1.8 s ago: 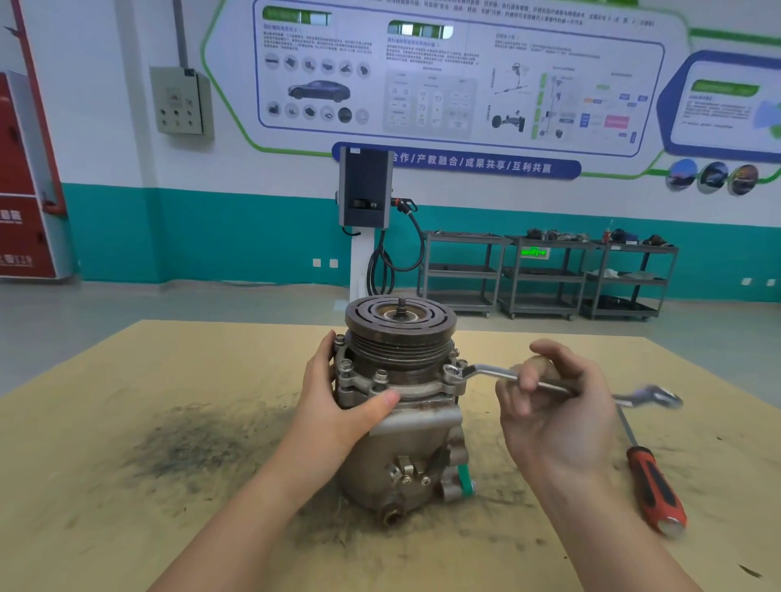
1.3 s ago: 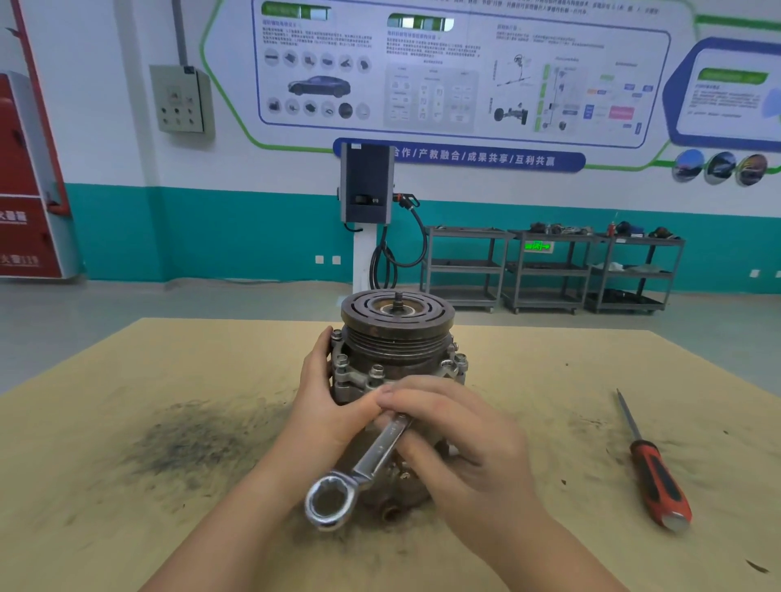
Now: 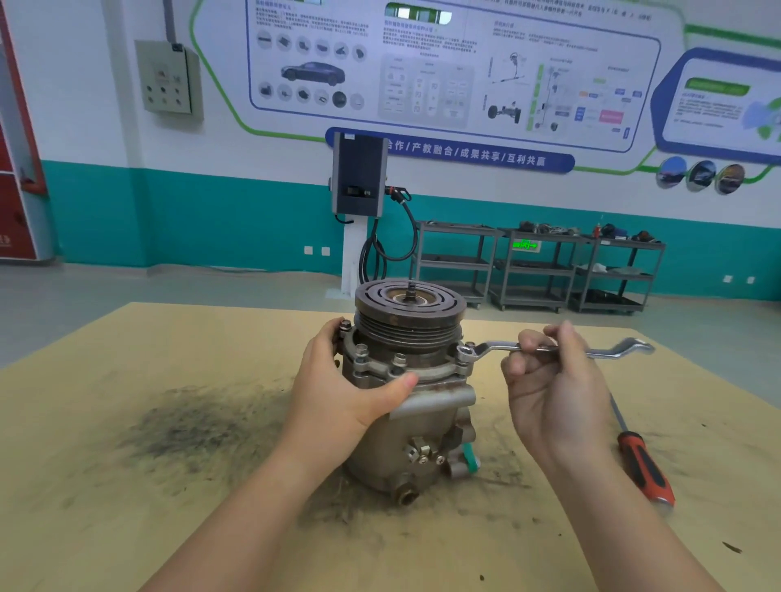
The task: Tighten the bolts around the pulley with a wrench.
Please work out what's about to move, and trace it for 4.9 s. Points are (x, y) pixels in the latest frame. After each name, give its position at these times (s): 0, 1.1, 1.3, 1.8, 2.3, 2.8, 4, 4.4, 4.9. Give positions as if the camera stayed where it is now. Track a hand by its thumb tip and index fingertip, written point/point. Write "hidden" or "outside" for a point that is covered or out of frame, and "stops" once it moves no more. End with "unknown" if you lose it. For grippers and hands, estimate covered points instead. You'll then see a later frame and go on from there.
silver offset ring wrench: (555, 350) (585, 352) (563, 351) (545, 370) (438, 440) (556, 349) (572, 355) (549, 350) (402, 402)
metal compressor with pulley: (405, 392) (396, 389) stops
left hand: (417, 382)/(361, 320) (385, 375)/(358, 315) (386, 376)/(352, 309) (390, 373)/(370, 313) (395, 374)/(313, 292) (395, 375)/(335, 303) (386, 370)/(331, 303) (396, 371)/(333, 305) (423, 378)/(317, 308)
right hand: (562, 323)/(550, 331) (565, 332)/(552, 324) (539, 336)/(534, 330) (525, 355)/(525, 344) (421, 397)/(426, 381) (524, 341)/(536, 316) (537, 344)/(521, 332) (530, 345)/(521, 331) (408, 398)/(408, 372)

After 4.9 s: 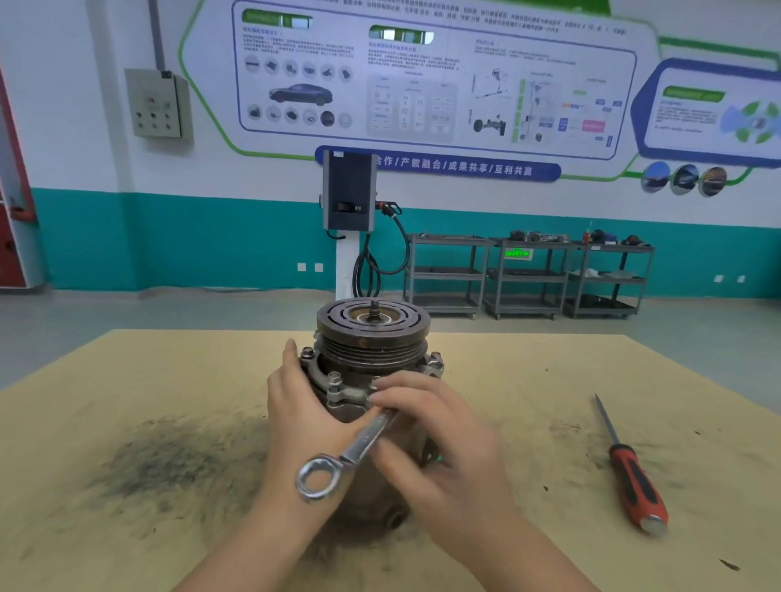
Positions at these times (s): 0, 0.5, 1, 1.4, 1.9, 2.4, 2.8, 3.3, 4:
silver offset ring wrench: (372, 431) (532, 353) (549, 433) (486, 482) (532, 375) (490, 314) (533, 358) (512, 352) (521, 363)
left hand: (400, 400)/(291, 332) (295, 342)/(268, 325) (339, 373)/(342, 351) (346, 408)/(340, 354) (354, 420)/(340, 366) (354, 416)/(339, 364) (356, 418)/(340, 362) (356, 415)/(340, 360) (359, 415)/(343, 356)
right hand: (379, 426)/(378, 398) (518, 345)/(518, 338) (519, 380)/(516, 385) (449, 396)/(453, 401) (502, 334)/(495, 336) (454, 281)/(450, 294) (506, 323)/(496, 322) (492, 317)/(490, 332) (516, 343)/(504, 350)

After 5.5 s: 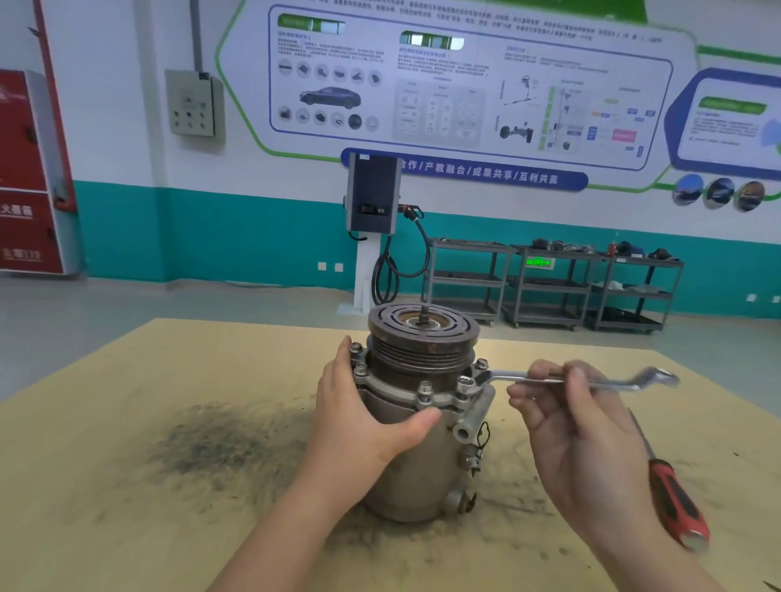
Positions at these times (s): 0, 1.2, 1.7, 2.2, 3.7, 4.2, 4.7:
silver offset ring wrench: (566, 382) (571, 375) (572, 445) (599, 425) (604, 375) (601, 387) (469, 474)
left hand: (438, 418)/(349, 327) (441, 419)/(355, 329) (441, 419)/(379, 338) (440, 419)/(378, 338) (438, 416)/(368, 340) (438, 413)/(367, 337) (421, 422)/(369, 339)
right hand: (574, 369)/(558, 368) (570, 365)/(574, 353) (529, 404)/(511, 382) (551, 378)/(531, 362) (596, 352)/(559, 321) (588, 354)/(572, 359) (435, 416)/(422, 411)

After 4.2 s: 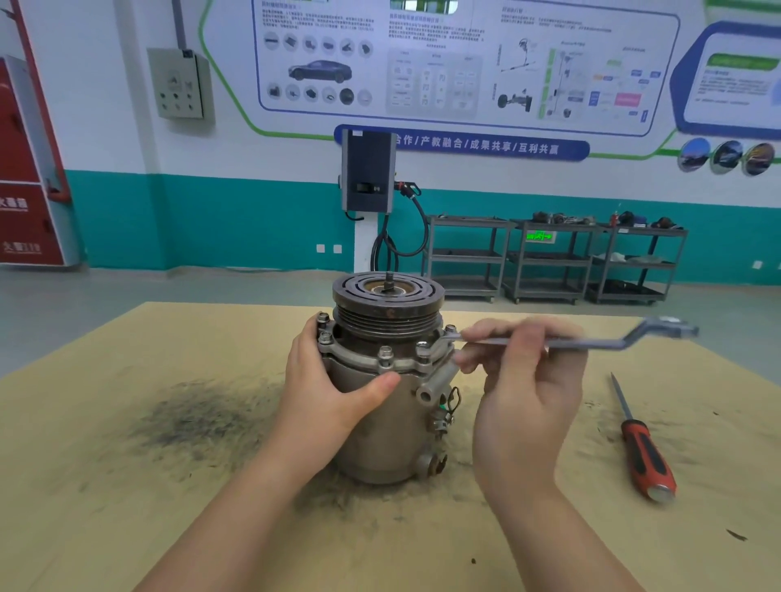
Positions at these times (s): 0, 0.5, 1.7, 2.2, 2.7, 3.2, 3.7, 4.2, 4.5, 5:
silver offset ring wrench: (549, 343) (411, 431) (419, 411) (541, 333) (501, 396) (567, 313) (482, 315) (488, 314) (521, 355) (513, 314)
left hand: (399, 378)/(334, 308) (387, 389)/(338, 310) (394, 377)/(335, 319) (304, 323)/(299, 333) (363, 373)/(348, 310) (365, 380)/(349, 317) (355, 372)/(347, 329) (331, 327)/(328, 316) (310, 324)/(329, 315) (309, 327)/(326, 317)
right hand: (538, 312)/(521, 317) (378, 376)/(368, 372) (399, 362)/(384, 357) (523, 321)/(540, 300) (458, 355)/(446, 362) (536, 288)/(533, 277) (474, 303)/(471, 295) (480, 302)/(481, 296) (512, 343)/(517, 336) (509, 298)/(504, 297)

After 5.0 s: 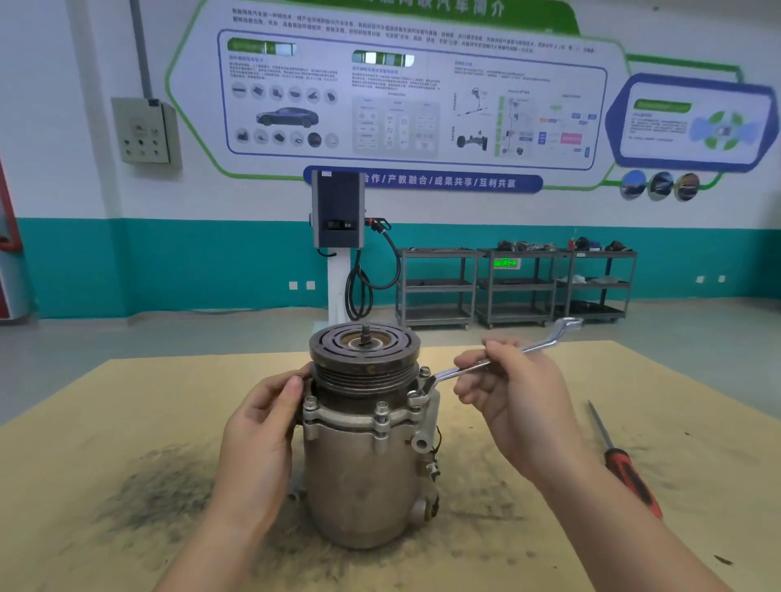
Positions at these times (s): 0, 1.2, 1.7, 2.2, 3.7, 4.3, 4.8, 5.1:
silver offset ring wrench: (495, 359) (497, 369) (417, 468) (501, 369) (533, 377) (411, 479) (500, 372) (529, 401)
left hand: (296, 385)/(313, 373) (369, 450)/(319, 374) (377, 444)/(325, 373) (373, 443)/(324, 377) (374, 442)/(323, 375) (373, 444)/(325, 376) (379, 444)/(319, 373) (372, 441)/(324, 375)
right hand: (491, 343)/(486, 343) (500, 352)/(492, 346) (391, 432)/(393, 423) (504, 351)/(487, 352) (517, 353)/(481, 373) (384, 430)/(381, 432) (496, 354)/(500, 344) (502, 376)/(483, 367)

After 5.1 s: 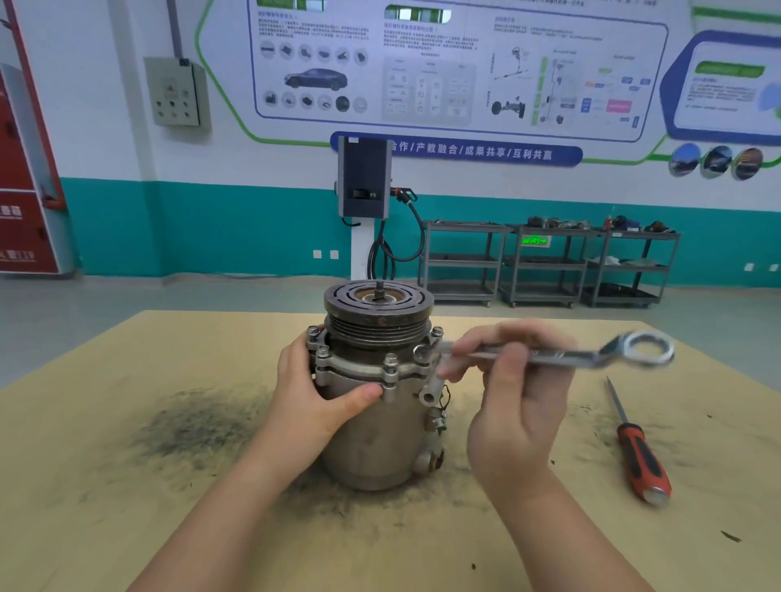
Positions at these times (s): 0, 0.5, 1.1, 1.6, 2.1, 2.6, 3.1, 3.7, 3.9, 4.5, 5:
silver offset ring wrench: (537, 356) (528, 326) (509, 330) (470, 312) (526, 371) (508, 341) (447, 434) (510, 330) (510, 327) (536, 325) (478, 351)
right hand: (511, 331)/(492, 320) (528, 308)/(509, 320) (501, 313)/(487, 325) (461, 297)/(458, 311) (505, 348)/(510, 367) (503, 298)/(491, 335) (410, 391)/(442, 417) (494, 294)/(492, 327) (487, 299)/(501, 330) (496, 298)/(517, 329) (447, 340)/(478, 354)

